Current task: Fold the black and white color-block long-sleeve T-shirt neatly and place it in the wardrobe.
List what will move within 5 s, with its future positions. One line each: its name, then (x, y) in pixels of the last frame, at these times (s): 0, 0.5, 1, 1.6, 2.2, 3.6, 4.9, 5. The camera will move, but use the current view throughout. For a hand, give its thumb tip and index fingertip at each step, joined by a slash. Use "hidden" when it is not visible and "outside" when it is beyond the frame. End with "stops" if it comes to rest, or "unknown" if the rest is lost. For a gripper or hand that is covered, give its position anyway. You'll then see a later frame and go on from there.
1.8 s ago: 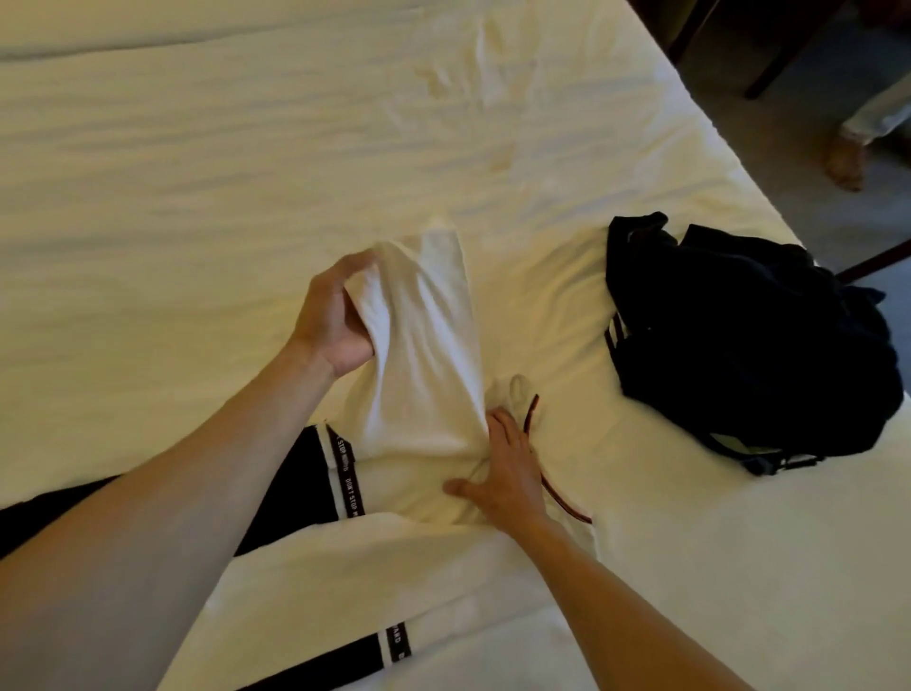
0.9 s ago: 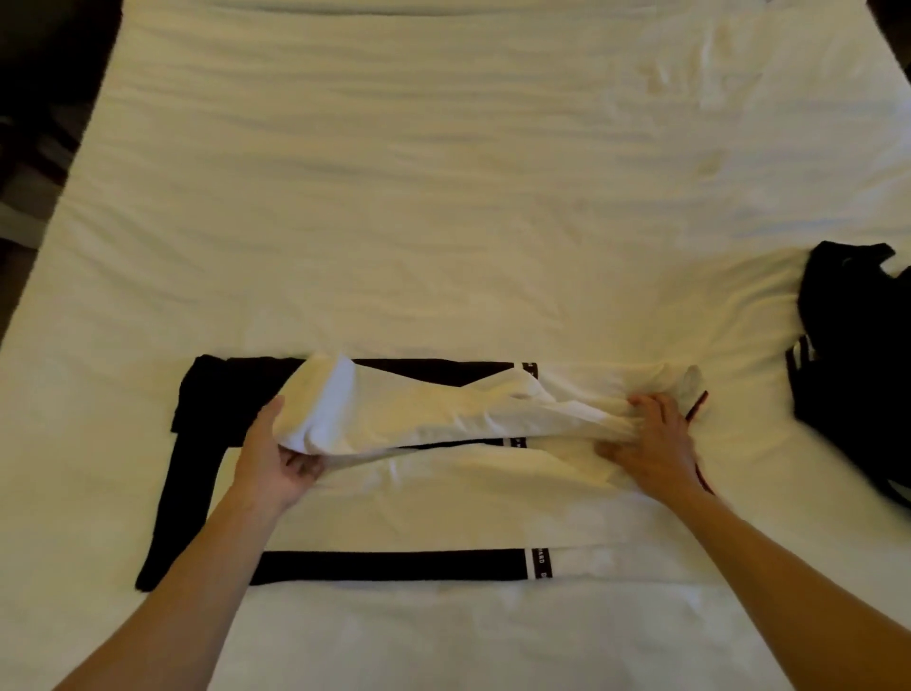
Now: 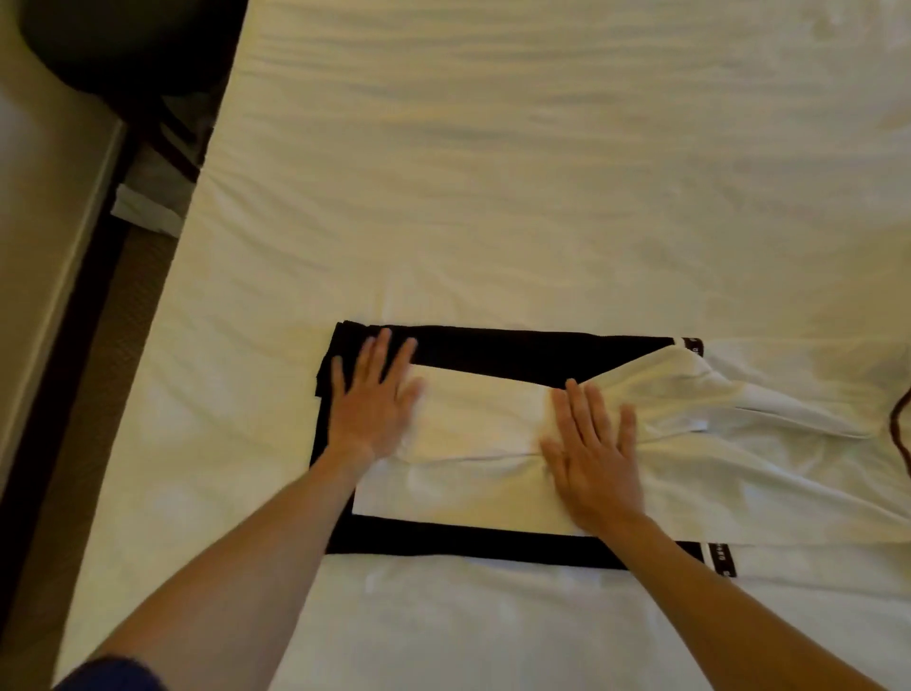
black and white color-block T-shirt: (633, 442) (597, 454) (662, 453) (674, 460) (642, 547) (714, 567) outside outside
left hand: (414, 379)/(405, 341) (369, 359)/(374, 330) (582, 307)/(543, 327) (436, 381)/(511, 359) (434, 497)/(445, 487) (608, 520)/(586, 564) outside outside
right hand: (551, 441)/(563, 394) (344, 546)/(338, 503) (542, 540)/(554, 524) (421, 535)/(476, 509) outside (857, 606)/(833, 627) outside outside

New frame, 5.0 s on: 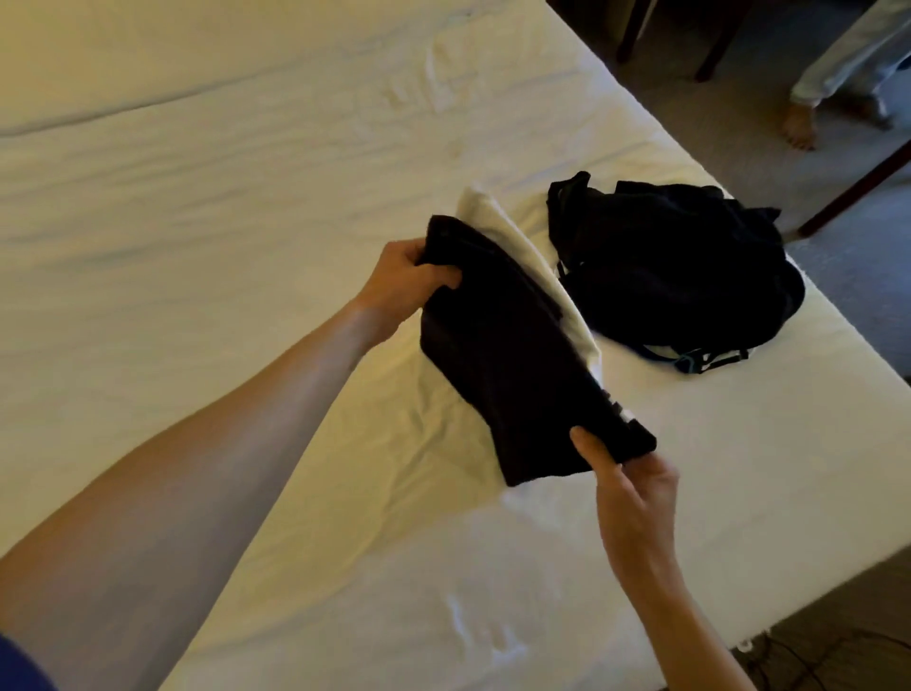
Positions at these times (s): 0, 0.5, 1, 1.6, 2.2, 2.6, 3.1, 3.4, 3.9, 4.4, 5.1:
black and white color-block T-shirt: (524, 356) (392, 520) (357, 557) (355, 562) (367, 570) (369, 567) (364, 572) (357, 563) (367, 562) stops
left hand: (450, 287)/(460, 272) (299, 484)/(308, 482) (263, 582)/(260, 598) (258, 595)/(270, 635) (286, 624)/(292, 675) (276, 628)/(291, 660) (246, 549)/(252, 598) (238, 553)/(251, 592) (314, 639)/(269, 617) (272, 543)/(230, 535) (282, 560)/(294, 590)
right hand: (574, 429)/(577, 407) (367, 656)/(358, 641) (424, 495)/(458, 461) (418, 475)/(444, 516) (424, 468)/(443, 472) (444, 456)/(449, 491) (395, 427)/(423, 460) (406, 423)/(417, 407) (469, 528)/(496, 476) (402, 451)/(424, 402) (429, 489)/(445, 483)

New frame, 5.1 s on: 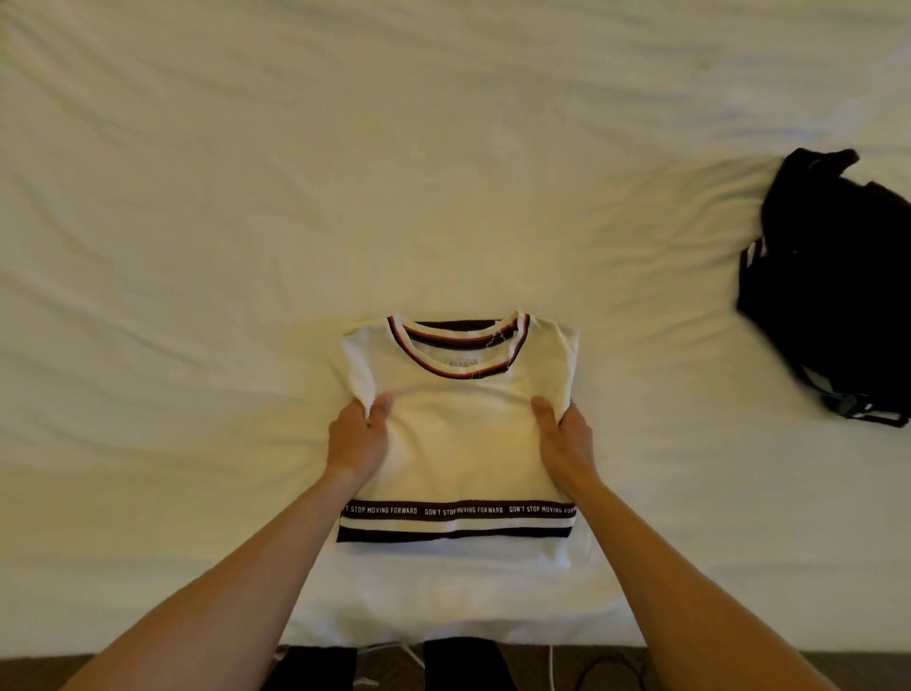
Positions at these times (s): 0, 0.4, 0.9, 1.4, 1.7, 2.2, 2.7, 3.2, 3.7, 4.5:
black and white color-block T-shirt: (458, 432) (478, 200) hidden hidden hidden hidden hidden hidden hidden hidden
left hand: (385, 391)/(379, 420) (268, 25)/(273, 124) unknown
right hand: (539, 395)/(544, 397) (705, 93)/(684, 107) unknown

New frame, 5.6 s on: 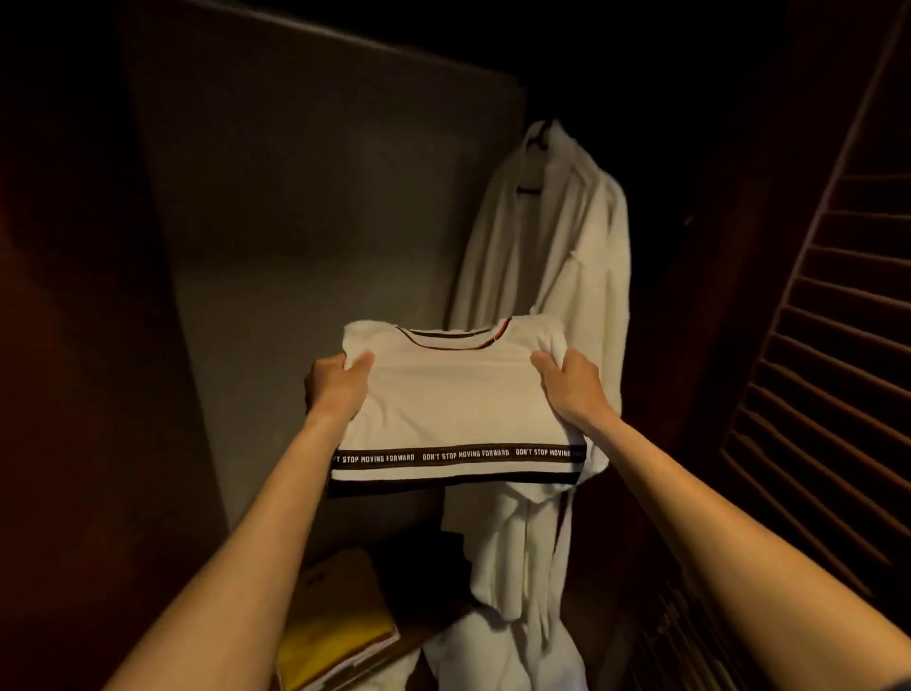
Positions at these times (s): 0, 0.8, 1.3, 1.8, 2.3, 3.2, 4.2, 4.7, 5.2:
black and white color-block T-shirt: (455, 406) (376, 580) (338, 579) (330, 599) (332, 594) (328, 609) stops
left hand: (366, 352)/(365, 376) (319, 575)/(320, 598) (285, 579)/(283, 602) (283, 634)/(284, 645) (321, 596)/(299, 590) (320, 617)/(302, 603) (300, 613)/(279, 607) (296, 640)/(287, 649) (331, 595)/(333, 605)
right hand: (538, 353)/(540, 376) (414, 532)/(419, 543) (371, 538)/(371, 543) (370, 595)/(373, 593) (341, 584)/(344, 560) (335, 613)/(335, 584) (334, 601)/(341, 574) (361, 601)/(362, 586) (388, 560)/(383, 561)

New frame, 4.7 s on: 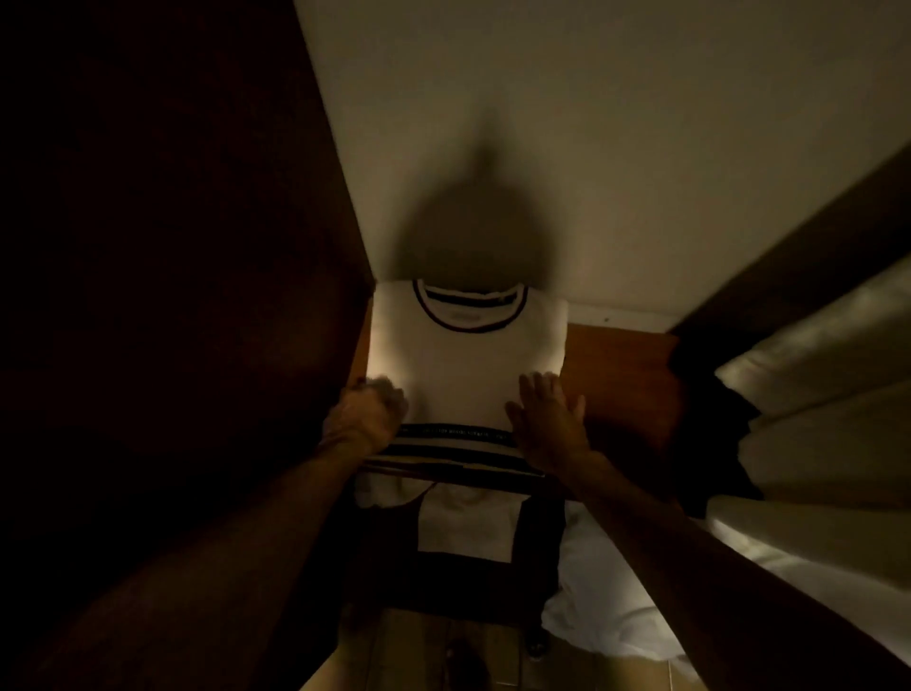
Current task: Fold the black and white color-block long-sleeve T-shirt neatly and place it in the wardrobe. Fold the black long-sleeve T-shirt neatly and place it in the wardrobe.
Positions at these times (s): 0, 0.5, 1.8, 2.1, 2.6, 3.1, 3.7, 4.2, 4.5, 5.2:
right hand: (511, 401)/(524, 374) outside/(646, 676) unknown

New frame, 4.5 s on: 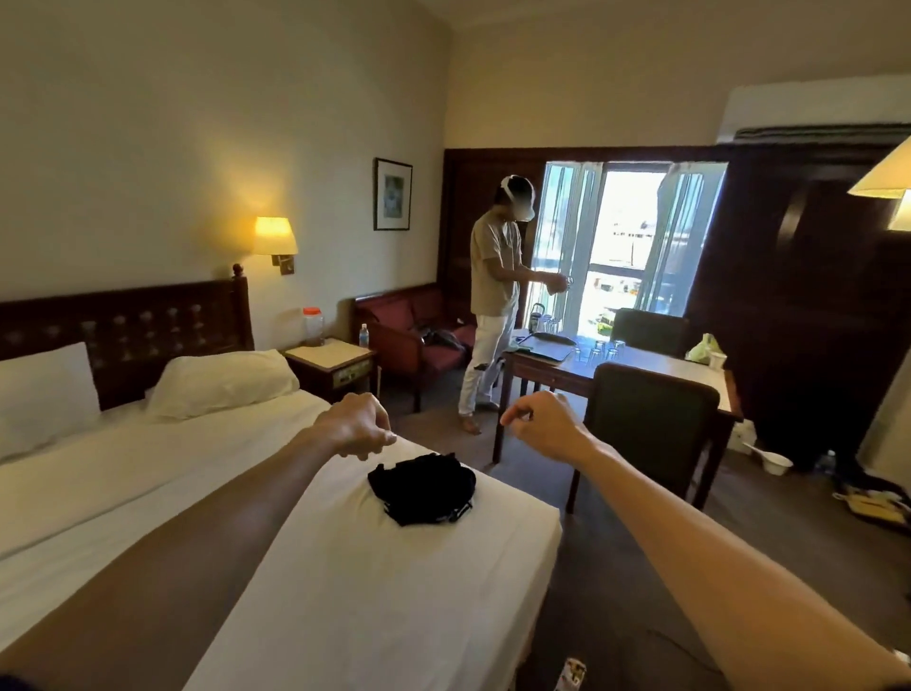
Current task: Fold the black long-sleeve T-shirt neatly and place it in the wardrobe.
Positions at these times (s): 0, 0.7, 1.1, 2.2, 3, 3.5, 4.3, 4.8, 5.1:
black long-sleeve T-shirt: (423, 489) (423, 489) (423, 489) (425, 454) (240, 319) (165, 345) (279, 348) (212, 360) (215, 370)
left hand: (395, 436)/(385, 446) (419, 380)/(416, 385) (422, 445)/(425, 447) (397, 430)/(402, 425) (239, 183)/(244, 197) (115, 158)/(120, 161) (200, 266)/(209, 269) (258, 219)/(231, 223) (157, 266)/(151, 243)
right hand: (516, 424)/(499, 432) (472, 379)/(460, 383) (463, 449)/(457, 451) (442, 421)/(444, 420) (314, 229)/(316, 215) (231, 293)/(229, 299) (297, 204)/(296, 221) (323, 271)/(320, 269) (301, 221)/(297, 226)

